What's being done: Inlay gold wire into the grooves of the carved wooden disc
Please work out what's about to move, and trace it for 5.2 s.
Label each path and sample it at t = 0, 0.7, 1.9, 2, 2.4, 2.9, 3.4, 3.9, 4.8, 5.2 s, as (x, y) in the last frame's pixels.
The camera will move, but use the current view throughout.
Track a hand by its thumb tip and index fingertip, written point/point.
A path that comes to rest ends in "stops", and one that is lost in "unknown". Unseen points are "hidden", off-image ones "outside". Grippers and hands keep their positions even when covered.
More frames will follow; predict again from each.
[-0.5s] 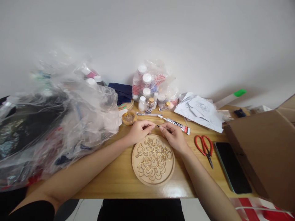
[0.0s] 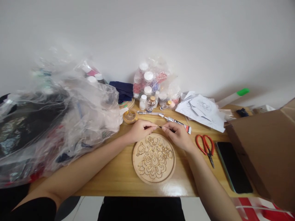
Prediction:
left hand: (156, 128)/(159, 129) (156, 128)/(158, 129) (156, 126)/(154, 132) (156, 127)/(154, 132) (155, 128)/(152, 133) (156, 129)/(150, 134) (157, 131)/(150, 136) stops
right hand: (162, 128)/(162, 132) (161, 127)/(160, 127) (157, 129)/(158, 131) (157, 129)/(157, 130) (158, 129)/(158, 131) (158, 129)/(158, 131) (159, 131)/(159, 134) (159, 135)/(158, 135) (157, 132)/(159, 134) (157, 132)/(158, 133)

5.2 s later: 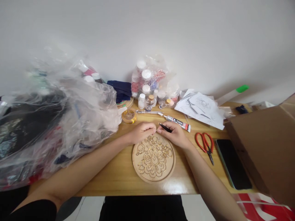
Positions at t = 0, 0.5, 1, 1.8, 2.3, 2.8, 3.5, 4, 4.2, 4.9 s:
thin gold wire piece: (157, 129) (156, 129) (157, 127) (157, 127) (157, 128) (157, 128) (156, 126) (156, 126) (156, 125) (156, 123)
left hand: (156, 129)/(151, 135) (156, 129)/(150, 134) (156, 128)/(151, 133) (156, 128)/(151, 133) (156, 129)/(151, 134) (155, 128)/(152, 134) (154, 127)/(150, 132) (155, 126)/(150, 132) (154, 125)/(151, 131) (154, 122)/(154, 127)
right hand: (157, 130)/(158, 132) (157, 130)/(158, 132) (158, 128)/(158, 130) (159, 128)/(157, 129) (158, 131)/(157, 130) (158, 129)/(157, 131) (158, 128)/(156, 128) (158, 127)/(156, 128) (158, 126)/(157, 126) (158, 125)/(155, 129)

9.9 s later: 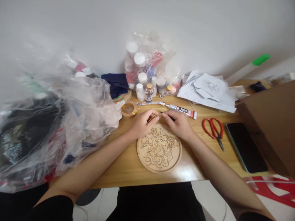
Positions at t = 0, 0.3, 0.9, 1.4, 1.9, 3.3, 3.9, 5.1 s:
black tweezers: (168, 116) (170, 115) (170, 114) (172, 113) (172, 111) (172, 112) (173, 111) (178, 106)
thin gold wire piece: (158, 112) (159, 109) (161, 109) (161, 116) (162, 119) (163, 120) (160, 122) (160, 116)
left hand: (158, 117)/(158, 117) (156, 115)/(158, 109) (156, 114)/(158, 111) (160, 120)/(160, 118) (161, 121)/(162, 123) (160, 123)/(160, 125) (157, 123)/(156, 127) (158, 118)/(158, 121)
right hand: (163, 115)/(161, 118) (166, 113)/(166, 117) (165, 112)/(163, 115) (164, 114)/(163, 117) (165, 112)/(165, 116) (165, 113)/(163, 111) (170, 114)/(170, 116) (171, 107)/(177, 113)

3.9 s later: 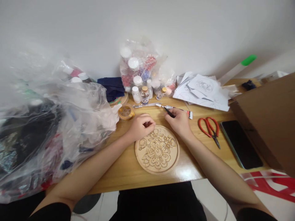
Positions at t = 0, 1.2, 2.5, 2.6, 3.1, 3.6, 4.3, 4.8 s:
black tweezers: (169, 112) (173, 107) (162, 114) (160, 116) (161, 116) stops
thin gold wire piece: (156, 123) (156, 118) (152, 113) (152, 114) (154, 116) stops
left hand: (154, 124)/(153, 128) (154, 120)/(154, 123) (151, 117)/(151, 124) (150, 117)/(150, 124) (151, 121)/(151, 127) stops
right hand: (166, 115)/(166, 117) (167, 109)/(172, 113) (159, 113)/(157, 116) (157, 115)/(155, 120) (157, 115)/(155, 120) (158, 117)/(155, 118) stops

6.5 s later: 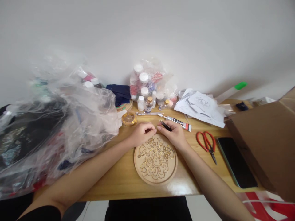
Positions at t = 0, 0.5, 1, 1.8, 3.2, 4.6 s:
left hand: (155, 130)/(153, 136) (154, 131)/(150, 137) (153, 131)/(148, 137) (153, 130)/(147, 136) (153, 131)/(147, 136) (157, 133)/(161, 133)
right hand: (157, 127)/(158, 126) (157, 128)/(156, 129) (157, 129)/(156, 130) (157, 129)/(156, 129) (159, 126)/(163, 133) (164, 124)/(165, 126)

